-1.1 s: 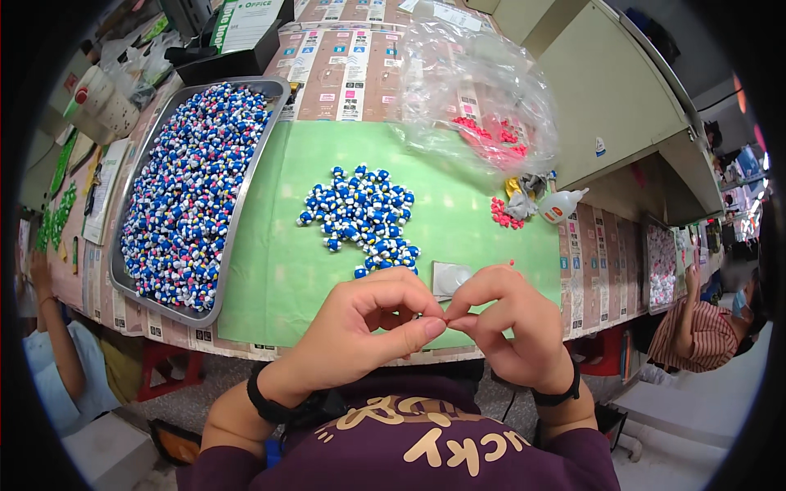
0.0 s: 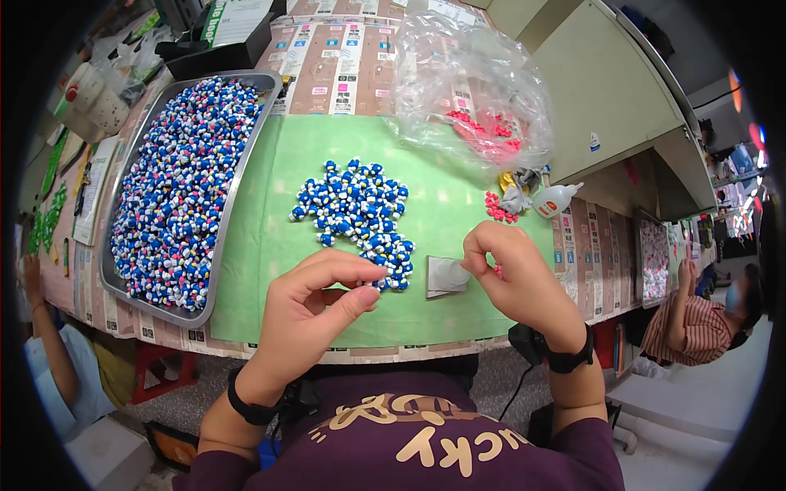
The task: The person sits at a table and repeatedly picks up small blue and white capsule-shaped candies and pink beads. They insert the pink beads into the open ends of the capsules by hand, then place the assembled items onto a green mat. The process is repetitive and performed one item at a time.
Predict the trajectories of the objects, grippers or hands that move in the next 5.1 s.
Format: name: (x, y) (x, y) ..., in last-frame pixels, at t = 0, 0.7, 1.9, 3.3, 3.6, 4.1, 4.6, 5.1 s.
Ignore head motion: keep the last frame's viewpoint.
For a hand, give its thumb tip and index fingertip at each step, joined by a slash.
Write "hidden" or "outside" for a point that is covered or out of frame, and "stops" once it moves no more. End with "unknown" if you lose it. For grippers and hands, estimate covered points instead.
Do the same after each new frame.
blue and white capsule figure: (376, 284) (421, 285) hidden hidden hidden hidden hidden hidden
blue and white capsule figure: hidden hidden (352, 274) hidden (377, 335) (396, 280) (410, 274) (409, 270)
small pink bead: hidden hidden (505, 255) hidden hidden (455, 279) (456, 291) (419, 281)
left hand: (371, 295)/(381, 272) (419, 306)/(417, 281) (347, 281)/(356, 265) (430, 314)/(438, 299) (372, 339)/(384, 328) (392, 299)/(394, 268) (396, 273)/(412, 252) (401, 286)/(411, 248)
right hand: (481, 265)/(485, 262) (437, 297)/(467, 312) (517, 256)/(521, 252) (466, 301)/(491, 303) (484, 266)/(482, 266) (470, 279)/(495, 280) (467, 292)/(503, 308) (435, 285)/(461, 299)

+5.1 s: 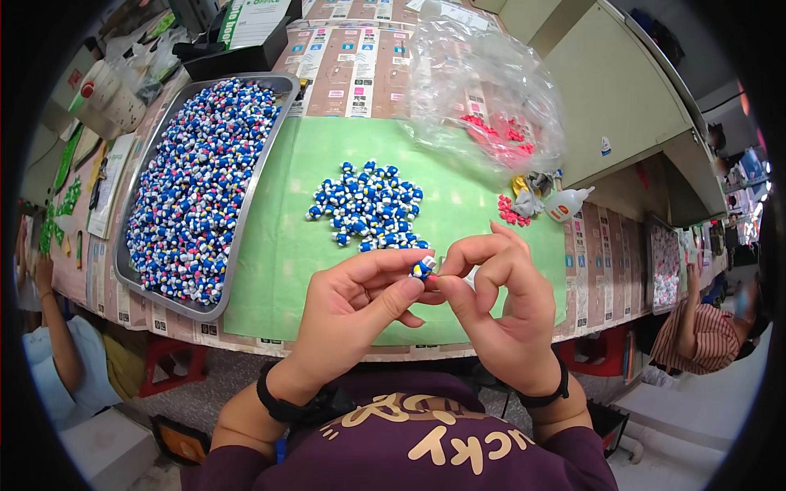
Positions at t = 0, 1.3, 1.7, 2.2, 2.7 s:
left hand: (414, 283)/(425, 247) (365, 283)/(367, 273) (364, 289)/(374, 275) (440, 316)/(452, 307) (437, 319)/(451, 309)
right hand: (448, 283)/(473, 297) (524, 263)/(529, 258) (518, 261)/(526, 260) (461, 313)/(486, 330) (470, 318)/(489, 319)

